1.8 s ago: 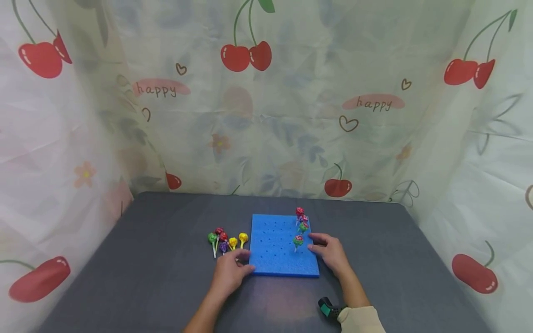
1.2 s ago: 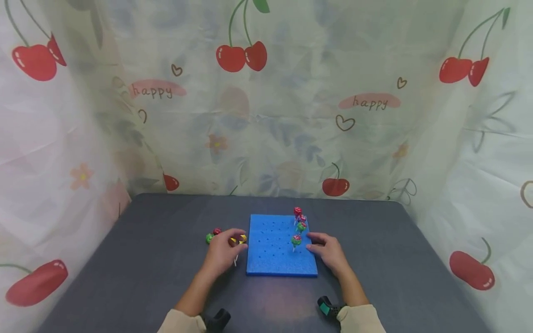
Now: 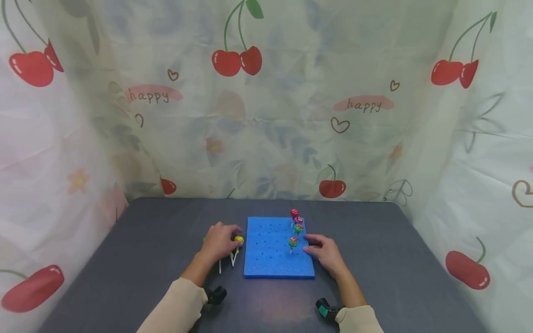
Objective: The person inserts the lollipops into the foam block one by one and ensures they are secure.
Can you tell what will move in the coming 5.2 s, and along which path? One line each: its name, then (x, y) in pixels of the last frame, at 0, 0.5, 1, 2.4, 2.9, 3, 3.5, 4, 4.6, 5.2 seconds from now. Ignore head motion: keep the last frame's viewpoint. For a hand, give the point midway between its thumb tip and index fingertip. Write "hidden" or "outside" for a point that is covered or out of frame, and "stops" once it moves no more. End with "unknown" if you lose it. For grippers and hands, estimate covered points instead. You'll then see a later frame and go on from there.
yellow lollipop: (239, 240) (238, 239) (241, 222) (254, 214) (258, 215) stops
left hand: (243, 235) (242, 235) (246, 220) (257, 210) (261, 212) (262, 214) (262, 213) (257, 212) (248, 229) (239, 238)

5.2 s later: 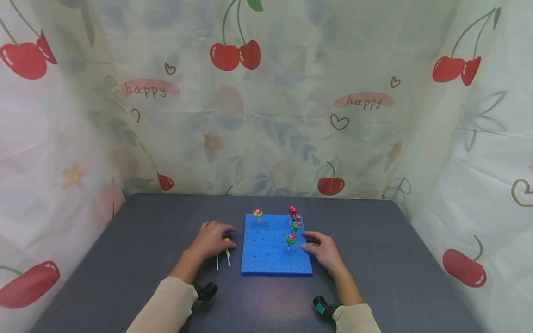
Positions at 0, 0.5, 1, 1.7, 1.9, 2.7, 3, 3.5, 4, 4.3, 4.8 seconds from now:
yellow lollipop: (227, 240) (226, 241) (228, 234) (244, 221) (248, 221) (257, 218) stops
left hand: (237, 235) (235, 236) (236, 231) (249, 219) (253, 218) (261, 213) (264, 213) stops

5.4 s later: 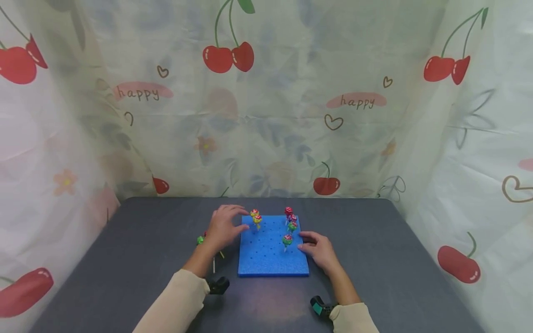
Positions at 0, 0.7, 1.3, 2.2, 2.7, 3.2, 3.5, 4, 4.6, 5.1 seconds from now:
red lollipop: hidden hidden (213, 238) (213, 237) (215, 237) (218, 226) (225, 225) (238, 227) (245, 227) (252, 226)
left hand: (249, 218) (224, 229) (219, 233) (219, 234) (220, 234) (223, 225) (229, 224) (242, 225) (250, 227) (257, 227)

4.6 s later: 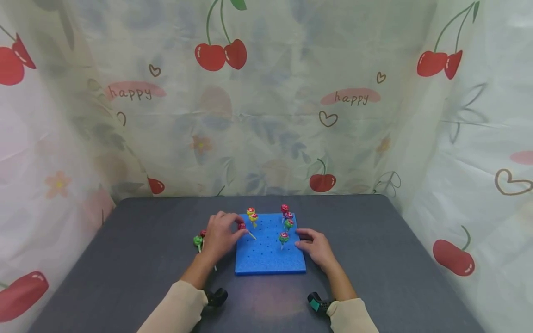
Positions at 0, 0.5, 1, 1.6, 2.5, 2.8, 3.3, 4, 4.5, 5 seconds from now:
red lollipop: (242, 226) (248, 225) (254, 224) stops
left hand: (246, 225) (253, 225) (259, 224) (259, 227) (245, 229) (236, 234) (225, 235) (212, 228) (211, 228) (209, 221)

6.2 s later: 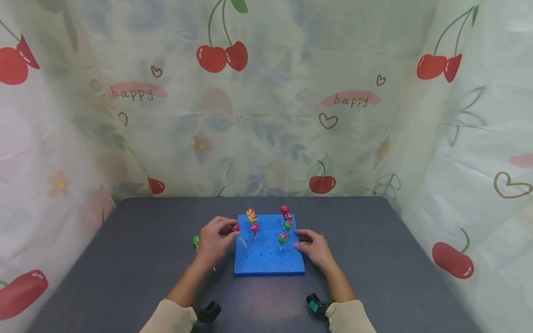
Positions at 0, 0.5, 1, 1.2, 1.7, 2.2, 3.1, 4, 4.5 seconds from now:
red lollipop: (236, 228) (249, 231) (256, 231) stops
left hand: (240, 225) (252, 228) (260, 229) (261, 230) (261, 231) (263, 232) (256, 231) (225, 236) (216, 240)

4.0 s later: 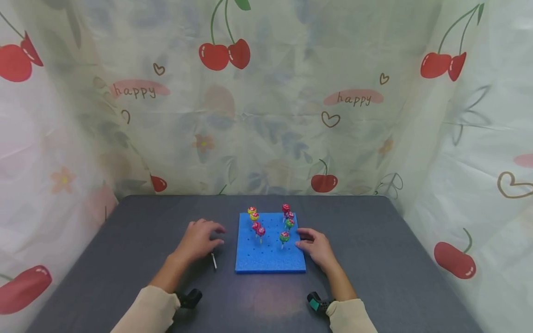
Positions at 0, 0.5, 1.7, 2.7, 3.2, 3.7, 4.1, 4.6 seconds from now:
purple lollipop: (210, 248) (210, 248) (231, 229) (267, 226) (269, 229) stops
left hand: (226, 234) (217, 237) (236, 226) (273, 225) (274, 227) (275, 229) stops

